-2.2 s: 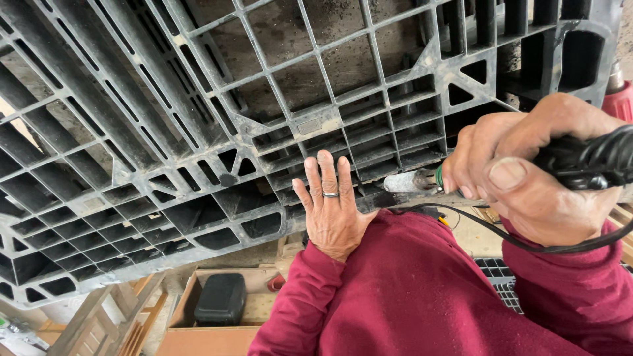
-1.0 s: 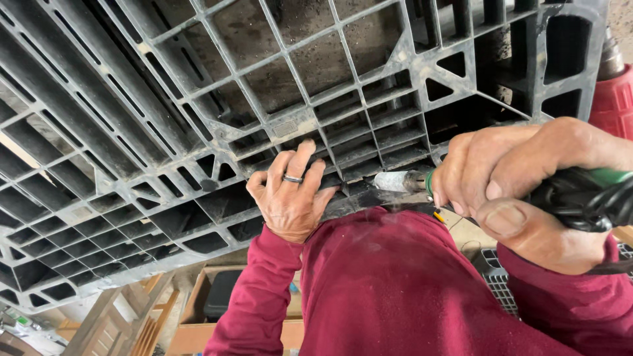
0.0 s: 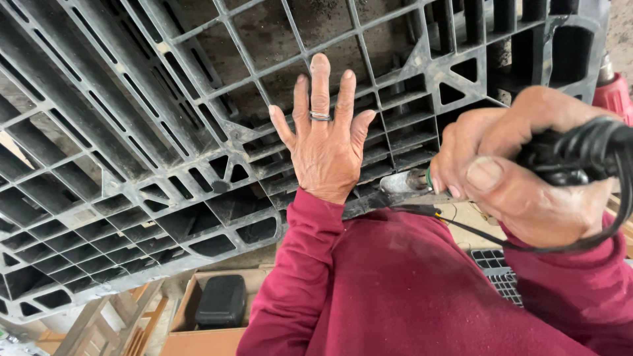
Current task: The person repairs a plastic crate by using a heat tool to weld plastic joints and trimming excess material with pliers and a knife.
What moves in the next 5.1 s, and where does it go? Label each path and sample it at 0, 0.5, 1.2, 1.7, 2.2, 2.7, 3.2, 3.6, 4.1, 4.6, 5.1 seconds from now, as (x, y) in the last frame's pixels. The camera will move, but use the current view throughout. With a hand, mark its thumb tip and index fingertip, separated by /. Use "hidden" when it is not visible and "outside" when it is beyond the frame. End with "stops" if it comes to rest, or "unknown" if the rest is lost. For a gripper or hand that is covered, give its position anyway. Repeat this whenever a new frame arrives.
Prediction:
green-handled soldering iron: (480, 172) (473, 185) (441, 189) (442, 163) (432, 192) (450, 165) (452, 185) (463, 175) (458, 201) (459, 190) (459, 210)
left hand: (372, 112)/(348, 75) (372, 109)/(347, 73) (367, 105)/(343, 69) (364, 103)/(339, 67) (367, 103)/(343, 67) (367, 101)/(343, 64) (362, 101)/(338, 65) (366, 98)/(342, 60) (368, 95)/(344, 55) (368, 99)/(346, 60) (371, 100)/(351, 59)
right hand: (483, 174)/(499, 172) (509, 187)/(508, 217) (446, 205)/(464, 203) (470, 158)/(486, 160) (414, 217)/(431, 210) (440, 160)/(470, 165) (428, 177)/(462, 189) (465, 158)/(491, 162) (424, 199)/(459, 205) (448, 166)/(474, 171) (424, 197)/(454, 199)

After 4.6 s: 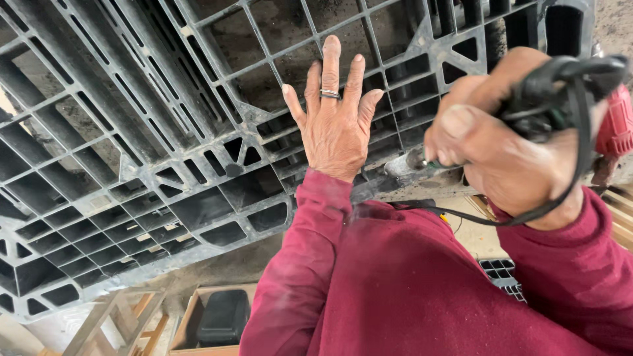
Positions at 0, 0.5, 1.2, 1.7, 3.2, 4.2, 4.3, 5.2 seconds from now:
green-handled soldering iron: (465, 138) (467, 157) (510, 180) (479, 302) (399, 286) (423, 278) (412, 284) (426, 274)
left hand: (382, 94)/(360, 60) (384, 94)/(364, 59) (383, 96)/(367, 61) (381, 112)/(381, 79) (398, 315)/(395, 315) (419, 179)/(438, 159) (417, 169)/(433, 148) (413, 162)/(425, 144)
right hand: (453, 115)/(478, 121) (434, 147)/(462, 149) (494, 167)/(518, 177) outside (388, 333)/(413, 329) (412, 311)/(436, 280) (402, 316)/(422, 283) (412, 307)/(439, 276)

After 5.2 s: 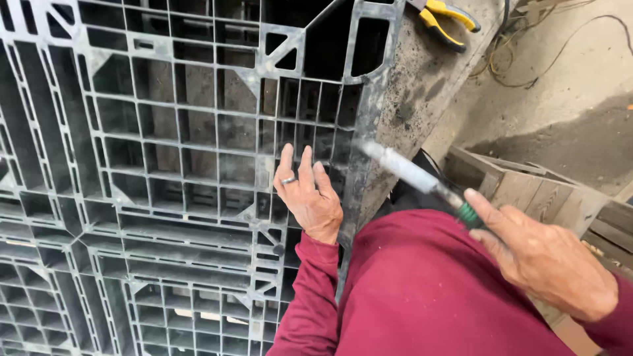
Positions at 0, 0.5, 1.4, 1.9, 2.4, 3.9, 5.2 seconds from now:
green-handled soldering iron: (455, 201) (454, 197) (443, 182) (452, 164) (485, 110) (472, 119) (510, 122)
left hand: (318, 165)/(307, 149) (316, 166)/(306, 149) (437, 261)/(438, 259) (326, 128)/(310, 106) (319, 99)/(293, 75) (355, 102)/(331, 81) (415, 153)/(362, 137)
right hand: (474, 241)/(471, 188) (471, 235)/(470, 184) (458, 223)/(461, 170) (476, 206)/(473, 152) (527, 140)/(512, 93) (487, 174)/(475, 141) (543, 155)/(525, 102)

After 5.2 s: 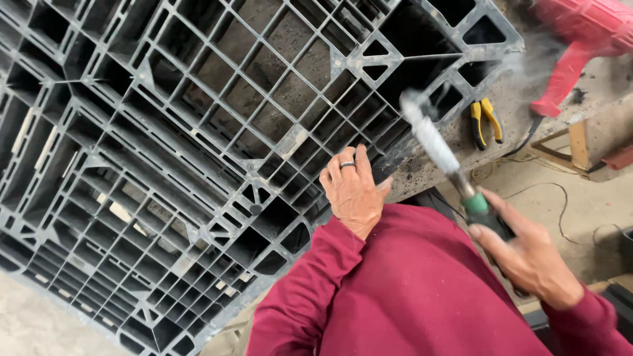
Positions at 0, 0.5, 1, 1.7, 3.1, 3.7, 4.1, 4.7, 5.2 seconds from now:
green-handled soldering iron: (467, 191) (468, 213) (470, 199) (450, 207) (445, 163) (482, 175) (508, 138) (488, 134) (500, 150)
dark grey plastic pallet: (188, 143) (188, 143) (188, 143) (188, 143) (188, 143) (188, 143) (188, 143) (188, 143) (159, 107)
left hand: (390, 180)/(361, 144) (387, 180)/(358, 147) (388, 181)/(356, 144) (313, 159)/(305, 147) (304, 68)/(278, 59) (297, 75)/(277, 62) (400, 118)/(370, 79) (419, 108)/(382, 74) (418, 115)/(389, 86)
right hand: (475, 225)/(482, 183) (490, 258)/(490, 223) (502, 239)/(500, 204) (482, 203)/(492, 240) (482, 152)/(471, 177) (536, 199)/(507, 205) (515, 184)/(525, 137) (500, 169)/(505, 119) (486, 193)/(489, 169)

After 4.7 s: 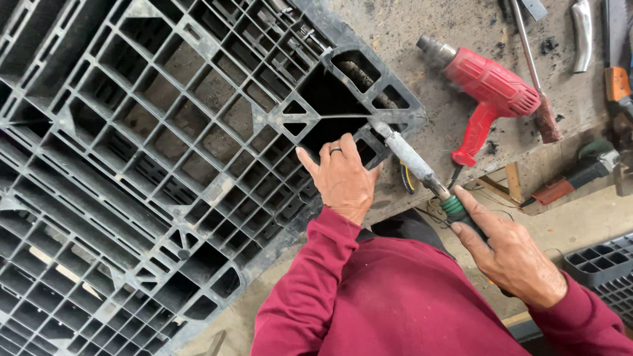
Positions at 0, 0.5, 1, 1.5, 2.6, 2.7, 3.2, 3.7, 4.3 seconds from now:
green-handled soldering iron: (443, 196) (456, 207) (449, 235) (440, 230) (409, 259) (404, 268) (395, 273) (393, 274) (412, 274)
dark grey plastic pallet: (148, 168) (123, 162) (114, 167) (103, 174) (153, 149) stops
left hand: (383, 167)/(348, 138) (382, 172)/(355, 147) (365, 235)/(344, 202) (367, 226)/(342, 201) (362, 194)/(349, 163) (362, 198)/(349, 162) (355, 204)/(350, 163) (352, 206)/(351, 166) (348, 210)/(340, 182)
right hand: (456, 229)/(456, 183) (446, 248)/(448, 223) (425, 270)/(432, 235) (403, 242)/(434, 231) (394, 292)/(414, 257) (392, 299)/(417, 268) (399, 306)/(413, 279) (395, 306)/(408, 271) (415, 302)/(424, 260)

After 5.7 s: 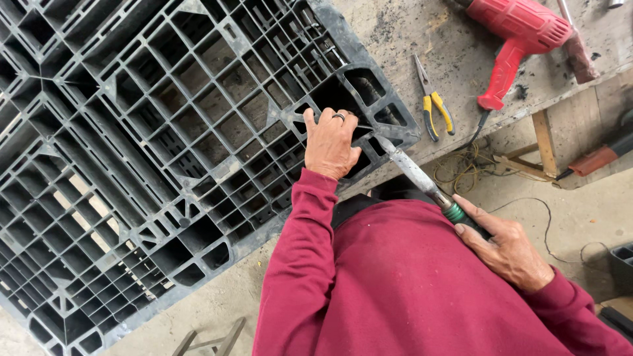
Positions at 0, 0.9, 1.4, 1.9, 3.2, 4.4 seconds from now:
green-handled soldering iron: (443, 202) (420, 210) (405, 218) (403, 212) (401, 226) (392, 221)
left hand: (357, 149)/(352, 124) (355, 146)/(350, 119) (350, 147)/(346, 119) (348, 144)/(351, 112) (337, 125)/(342, 108) (364, 62)/(364, 27)
right hand: (460, 231)/(457, 197) (424, 244)/(434, 200) (409, 251)/(421, 215) (404, 247)/(418, 211) (409, 248)/(397, 241) (400, 239)/(391, 217)

